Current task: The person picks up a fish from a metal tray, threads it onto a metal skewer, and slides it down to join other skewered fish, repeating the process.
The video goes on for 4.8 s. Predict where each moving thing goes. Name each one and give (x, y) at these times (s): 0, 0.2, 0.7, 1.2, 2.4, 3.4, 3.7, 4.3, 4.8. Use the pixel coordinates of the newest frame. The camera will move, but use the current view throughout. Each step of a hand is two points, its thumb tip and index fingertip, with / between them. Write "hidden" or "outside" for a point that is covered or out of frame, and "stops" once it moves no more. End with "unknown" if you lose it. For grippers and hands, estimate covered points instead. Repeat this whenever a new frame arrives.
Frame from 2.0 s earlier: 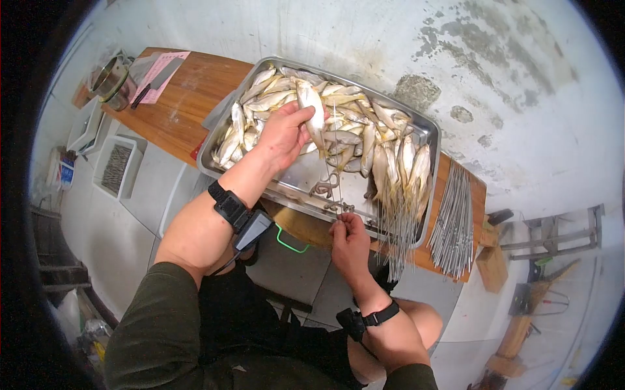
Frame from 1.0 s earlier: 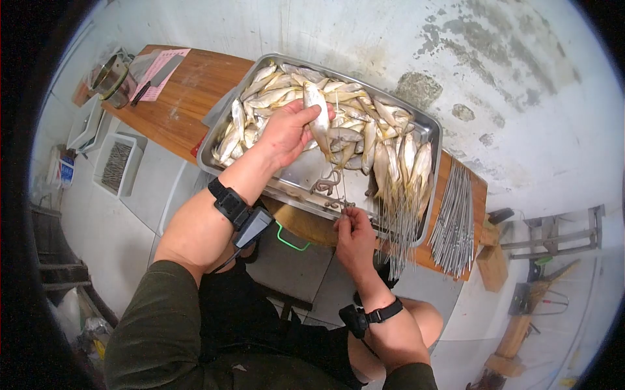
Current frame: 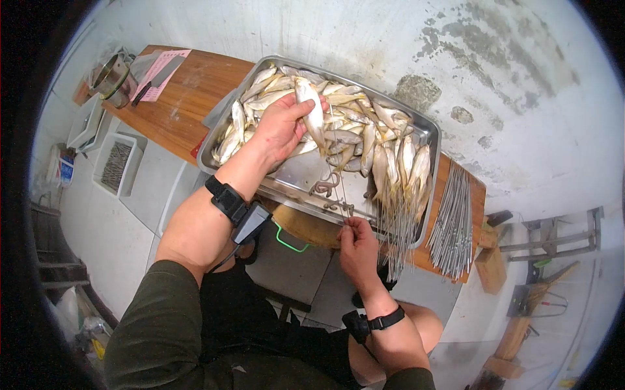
small yellow croaker fish: (311, 108) (310, 107) (311, 108) (317, 117) (314, 128) (328, 136) (334, 136) (311, 110) (312, 103)
pair of thin metal skewers: (342, 195) (343, 195) (342, 193) (345, 190) (344, 191) (348, 183) (346, 184) (336, 183) (336, 185)
left hand: (311, 102)/(317, 95) (310, 101)/(315, 94) (311, 103)/(317, 96) (311, 100)/(323, 103) (307, 97)/(316, 101) (322, 110)/(328, 116) (332, 127)/(339, 132) (312, 110)/(318, 108) (314, 111)/(318, 103)
right hand: (346, 228)/(347, 223) (347, 226)/(347, 223) (348, 224)/(347, 220) (349, 220)/(348, 216) (349, 223)/(350, 217) (347, 216)/(347, 211) (346, 215)/(346, 210) (350, 219)/(351, 216) (349, 234)/(351, 218)

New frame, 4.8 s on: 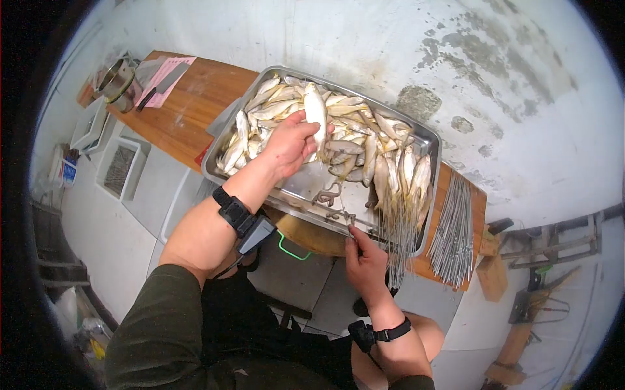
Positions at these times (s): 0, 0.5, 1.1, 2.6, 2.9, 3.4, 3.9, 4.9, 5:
small yellow croaker fish: (315, 115) (316, 111) (322, 112) (328, 120) (327, 121) (326, 123) (325, 132) (326, 143) (326, 144)
left hand: (318, 123)/(321, 114) (319, 125)/(323, 115) (324, 126)/(328, 116) (330, 130)/(338, 128) (330, 131)/(338, 129) (327, 125)/(335, 125) stops
right hand: (350, 243)/(353, 227) (351, 246)/(353, 231) (354, 249)/(350, 241) (343, 240)/(344, 229) (340, 240)/(342, 230) (339, 232)/(341, 225) (340, 230)/(341, 224) (342, 227)/(343, 220) (342, 225)/(343, 218)

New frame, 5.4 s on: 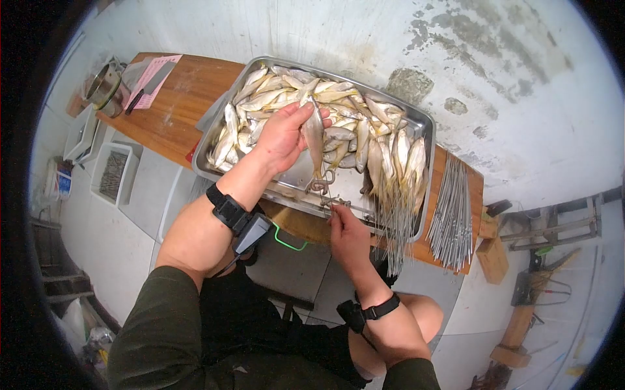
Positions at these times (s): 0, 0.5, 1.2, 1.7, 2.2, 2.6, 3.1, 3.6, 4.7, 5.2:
small yellow croaker fish: (312, 131) (308, 125) (313, 134) (313, 135) (316, 140) (320, 147) (321, 147) (317, 147) (404, 153) (404, 153)
pair of thin metal skewers: (323, 187) (322, 187) (322, 189) (321, 188) (321, 190) (324, 192) (323, 193) (322, 192) (399, 209) (399, 209)
left hand: (308, 104)/(319, 108) (299, 96)/(311, 100) (311, 107)/(322, 110) (308, 105)/(319, 110) (312, 109)/(323, 113) (321, 115)/(327, 119) (321, 117)/(330, 121) (320, 116)/(332, 123) (305, 104)/(311, 111) (286, 95)/(294, 100)
right hand: (333, 217)/(334, 208) (336, 219)/(337, 214) (334, 213)/(334, 206) (330, 211)/(331, 205) (328, 209)/(328, 203) (332, 201)/(335, 197) (322, 206)/(325, 205) (326, 206)/(328, 202) outside outside

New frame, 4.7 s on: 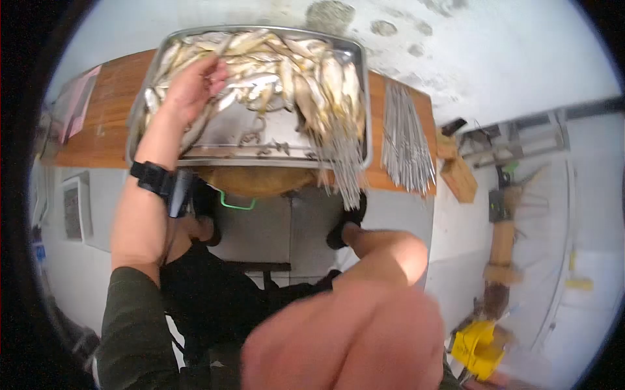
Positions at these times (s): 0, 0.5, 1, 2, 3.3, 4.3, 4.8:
small yellow croaker fish: hidden hidden hidden hidden (217, 92) (224, 63) (231, 60)
left hand: (214, 57)/(221, 62) (194, 55)/(204, 58) (216, 71)/(215, 79) (223, 72)/(220, 63) (202, 91)/(212, 75) (226, 63)/(222, 52) (239, 62)/(240, 52)
right hand: outside outside (453, 128)/(450, 129) (355, 155)/(356, 155) (358, 153)/(361, 154) (281, 168)/(283, 166) (279, 165)/(279, 164)

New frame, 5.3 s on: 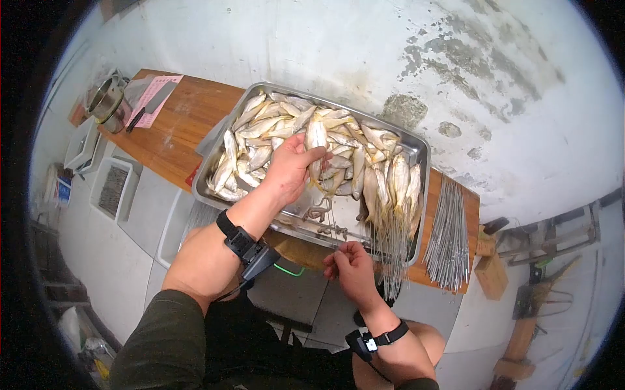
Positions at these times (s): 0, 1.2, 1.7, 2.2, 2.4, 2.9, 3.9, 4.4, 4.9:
small yellow croaker fish: (315, 145) (311, 137) (306, 132) (308, 131) (311, 132) (308, 131) (312, 135) stops
left hand: (325, 151)/(324, 141) (313, 141)/(317, 133) (308, 140)/(308, 125) (311, 141)/(310, 125) (316, 141)/(313, 125) (312, 140)/(310, 127) (317, 141)/(316, 128) (315, 140)/(315, 130) (311, 138)/(314, 129)

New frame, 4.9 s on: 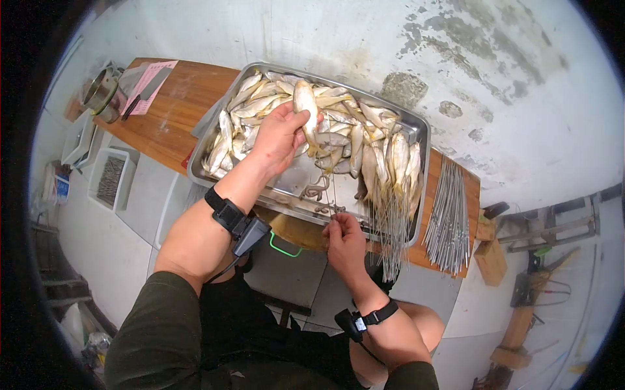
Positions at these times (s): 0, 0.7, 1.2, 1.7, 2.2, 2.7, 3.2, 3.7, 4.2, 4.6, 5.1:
small yellow croaker fish: (306, 111) (308, 117) (303, 119) (305, 125) (305, 133) (312, 142) (315, 137) (296, 110) (295, 103) stops
pair of thin metal skewers: (332, 191) (331, 187) (330, 185) (330, 184) (331, 185) (330, 184) (332, 177) (325, 182) stops
left hand: (307, 113)/(310, 105) (309, 116)/(316, 113) (302, 110)/(312, 111) (302, 111)/(312, 112) (298, 106)/(308, 110) (308, 116)/(316, 120) (316, 137)/(324, 141) (297, 112)/(305, 111) (301, 116)/(305, 106) stops
right hand: (333, 222)/(332, 219) (331, 216)/(331, 214) (332, 214)/(330, 211) (332, 211)/(332, 209) (332, 210)/(330, 208) (328, 208)/(326, 206) (333, 201)/(332, 198) (338, 215)/(338, 206) (347, 226)/(346, 210) stops

